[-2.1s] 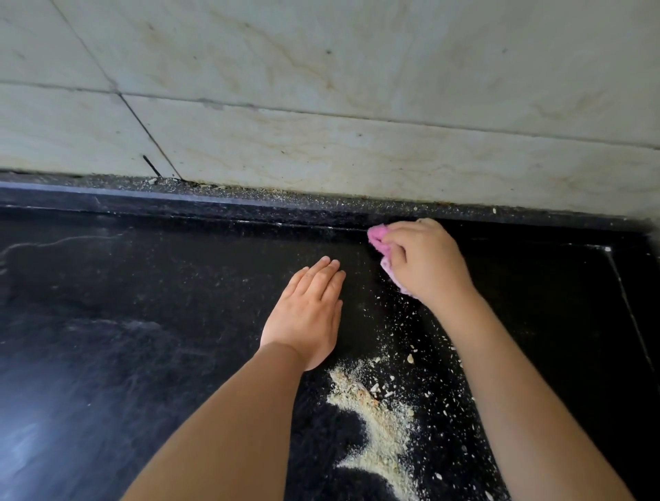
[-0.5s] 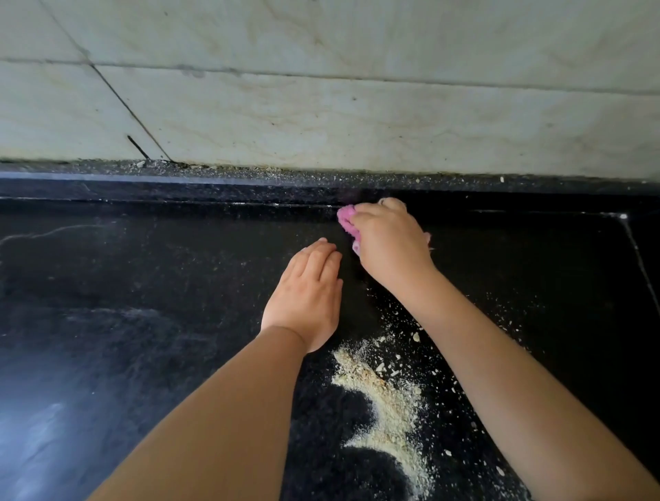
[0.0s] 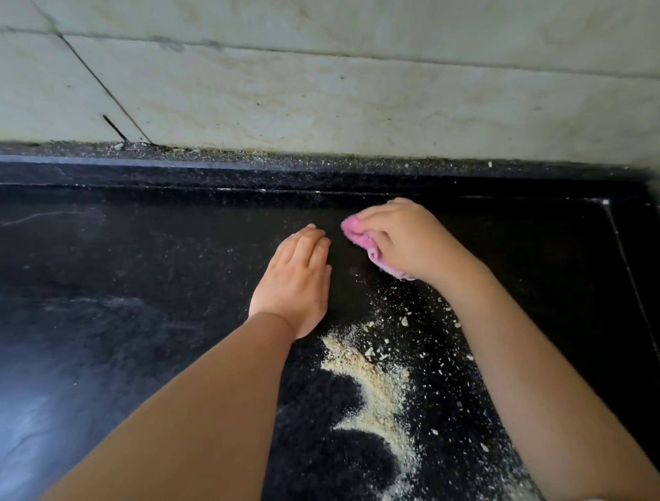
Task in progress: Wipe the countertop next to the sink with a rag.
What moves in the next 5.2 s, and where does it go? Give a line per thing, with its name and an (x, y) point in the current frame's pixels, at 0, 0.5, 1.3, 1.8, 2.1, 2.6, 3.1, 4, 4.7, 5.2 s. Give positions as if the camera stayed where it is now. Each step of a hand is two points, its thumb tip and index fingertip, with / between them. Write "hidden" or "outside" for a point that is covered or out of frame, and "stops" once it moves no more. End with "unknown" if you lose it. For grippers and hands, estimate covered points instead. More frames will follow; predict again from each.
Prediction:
pink rag: (366, 242) (383, 254) (431, 339) (519, 297) (506, 327) (393, 335) (371, 262) (507, 417) outside (519, 440)
pile of pale crumbs: (379, 398) (383, 403) (394, 410) (392, 394) (399, 416) (385, 416) (383, 413) (398, 410) (403, 420) (397, 391)
left hand: (324, 266)/(313, 251) (324, 260)/(315, 234) (304, 293)/(302, 271) (289, 352)/(278, 308) (289, 358)/(279, 304) (284, 345)/(277, 298) (287, 343)/(279, 293) (290, 349)/(281, 298) (300, 420)/(289, 367) (283, 417)/(267, 367)
right hand: (374, 231)/(357, 243) (384, 246)/(359, 242) (426, 331)/(401, 324) (530, 285)/(516, 265) (515, 313)/(498, 287) (401, 311)/(383, 294) (382, 250)/(363, 246) (510, 406)/(495, 381) outside/(495, 480) (533, 458)/(511, 428)

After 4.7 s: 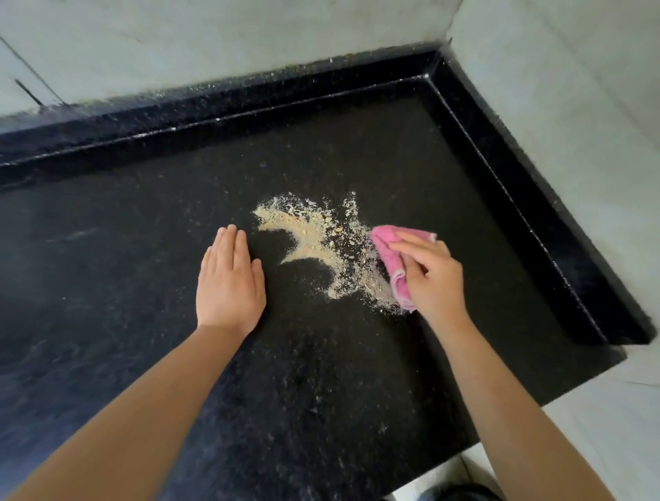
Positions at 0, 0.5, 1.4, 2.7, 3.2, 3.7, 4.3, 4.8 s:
pink rag: (395, 260) (404, 226) (383, 190) (314, 212) (279, 229) (309, 202) (303, 198) (316, 182)
pile of pale crumbs: (330, 248) (329, 247) (329, 247) (312, 254) (336, 276) (343, 278) stops
left hand: (251, 258)/(232, 229) (239, 266)/(218, 241) (235, 264)/(220, 235) (235, 266)/(219, 256) stops
right hand: (401, 255)/(387, 242) (414, 231)/(398, 223) (405, 186)/(384, 189) (316, 203)/(303, 212) (283, 215)/(278, 236) (304, 184)/(294, 204) (312, 196)/(304, 211) (321, 181)/(312, 201)

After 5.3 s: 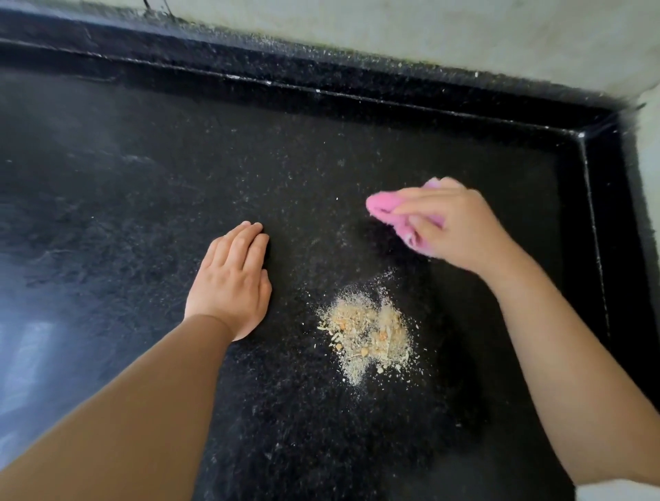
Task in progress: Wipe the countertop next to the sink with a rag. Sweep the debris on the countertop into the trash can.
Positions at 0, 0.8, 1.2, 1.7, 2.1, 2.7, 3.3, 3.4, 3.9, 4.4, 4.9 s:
pink rag: (406, 216) (344, 179) (332, 237) (366, 155) (306, 212) (355, 261) (475, 360) (444, 373) (527, 440) (512, 448) (512, 448)
left hand: (261, 265)/(251, 240) (261, 266)/(252, 240) (260, 267)/(253, 243) (258, 268)/(256, 246) (260, 269)/(257, 248) (258, 268)/(253, 243) (263, 262)/(259, 225) (263, 264)/(259, 226) (278, 285)/(280, 281) outside outside
right hand: (406, 218)/(389, 232) (360, 183)/(340, 199) (343, 240)/(330, 260) (376, 154)/(348, 162) (314, 219)/(301, 241) (367, 264)/(349, 276) (470, 355)/(470, 339) (466, 364)/(467, 350) (564, 448)/(554, 423) outside outside

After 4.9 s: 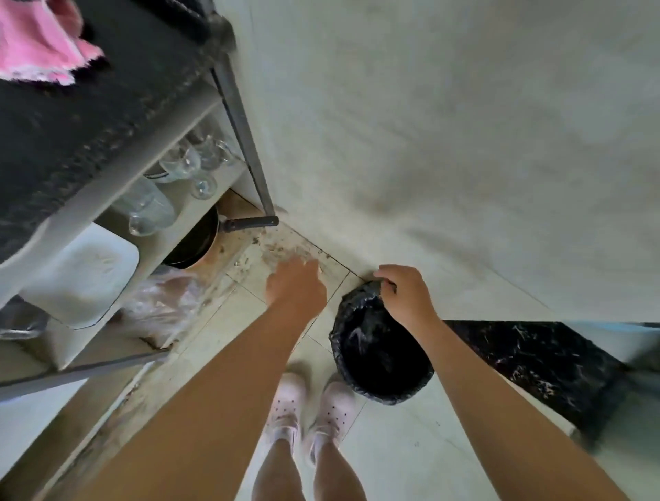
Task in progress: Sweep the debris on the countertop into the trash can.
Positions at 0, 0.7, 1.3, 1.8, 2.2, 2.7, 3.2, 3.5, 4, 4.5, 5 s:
pink rag: (39, 39) (39, 39) (39, 39) (39, 39) (39, 39) (3, 20) (8, 25) outside outside outside outside
trash can with black liner: (383, 343) (385, 343) (288, 308) (168, 323) (123, 358) (159, 315) (157, 303) (162, 308) (170, 300) (183, 288) (178, 283)
left hand: (315, 271)/(311, 260) (344, 336)/(338, 330) (236, 307)/(220, 305) (53, 374)/(47, 369) outside (34, 375)/(28, 371) (47, 367)/(49, 360) (45, 378)/(43, 369) (52, 371)/(53, 361) (88, 354)/(81, 348) (94, 351)/(89, 348)
right hand: (389, 281)/(373, 276) (419, 376)/(432, 374) (346, 323)/(349, 318) (204, 264)/(224, 259) outside outside/(0, 23) outside outside outside outside outside

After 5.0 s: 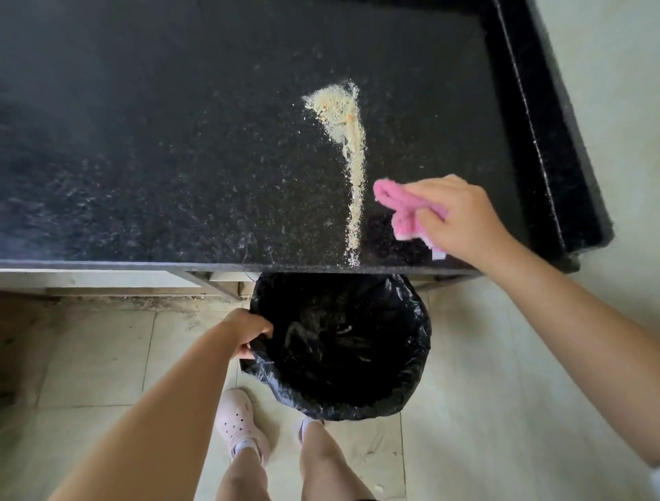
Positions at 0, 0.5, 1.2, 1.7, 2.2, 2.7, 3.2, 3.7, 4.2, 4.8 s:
pink rag: (408, 214) (356, 78) (360, 239) (344, 308) (341, 344) (344, 358) (431, 212) (392, 150) (350, 64) (337, 176)
trash can with black liner: (338, 341) (333, 344) (329, 335) (319, 342) (314, 336) (309, 339) (309, 339) (312, 333) (316, 334) (317, 336)
pile of pale crumbs: (343, 129) (343, 129) (334, 156) (334, 159) (334, 159) (334, 159) (334, 159) (334, 159) (334, 159) (333, 216)
left hand: (265, 339)/(265, 334) (253, 336)/(252, 332) (255, 330)/(256, 324) (250, 335)/(249, 330) (245, 332)/(245, 326) (243, 334)/(242, 327) (240, 329)/(239, 321) (243, 325)/(241, 322) (241, 324)/(236, 321) (245, 330)/(242, 328)
right hand: (427, 201)/(390, 188) (350, 77)/(355, 86) (377, 237)/(367, 259) (356, 300)/(342, 310) (346, 327)/(352, 344) (360, 334)/(367, 347) (453, 191)/(439, 189) (379, 161)/(394, 152) (363, 65)/(346, 62) (353, 175)/(319, 152)

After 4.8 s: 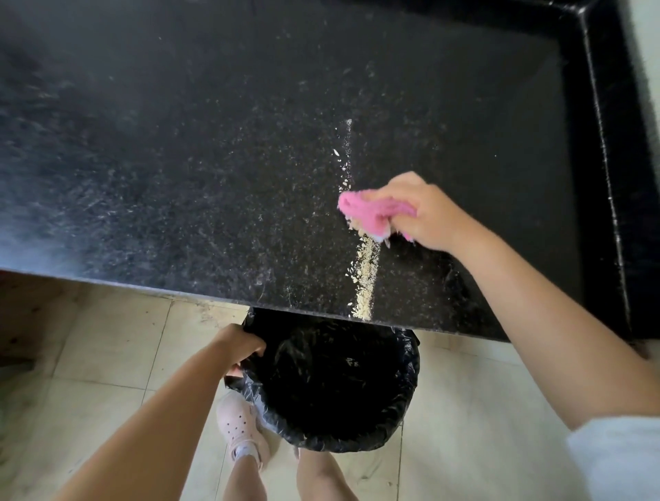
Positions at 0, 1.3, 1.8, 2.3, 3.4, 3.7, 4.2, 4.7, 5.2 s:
pink rag: (373, 213) (509, 86) (419, 206) (412, 213) (371, 303) (395, 320) (355, 224) (345, 333) (288, 308)
trash can with black liner: (328, 374) (333, 377) (334, 379) (329, 385) (333, 384) (330, 388) (305, 394) (311, 393) (298, 397)
pile of pale crumbs: (364, 258) (367, 265) (367, 265) (367, 265) (349, 277) (345, 271) (347, 272) (267, 435) (267, 435)
left hand: (253, 356)/(251, 353) (257, 349)/(256, 345) (256, 349)/(256, 344) (251, 363)/(252, 358) (252, 387)/(254, 381) (247, 387)/(248, 380) (222, 396)/(221, 393) (227, 396)/(225, 389) (212, 408)/(211, 400)
right hand: (392, 215)/(358, 187) (525, 95)/(516, 81) (448, 206)/(409, 189) (434, 226)/(410, 194) (397, 314)/(367, 282) (406, 333)/(384, 299) (385, 233)/(357, 207) (369, 333)/(333, 308) (310, 305)/(286, 317)

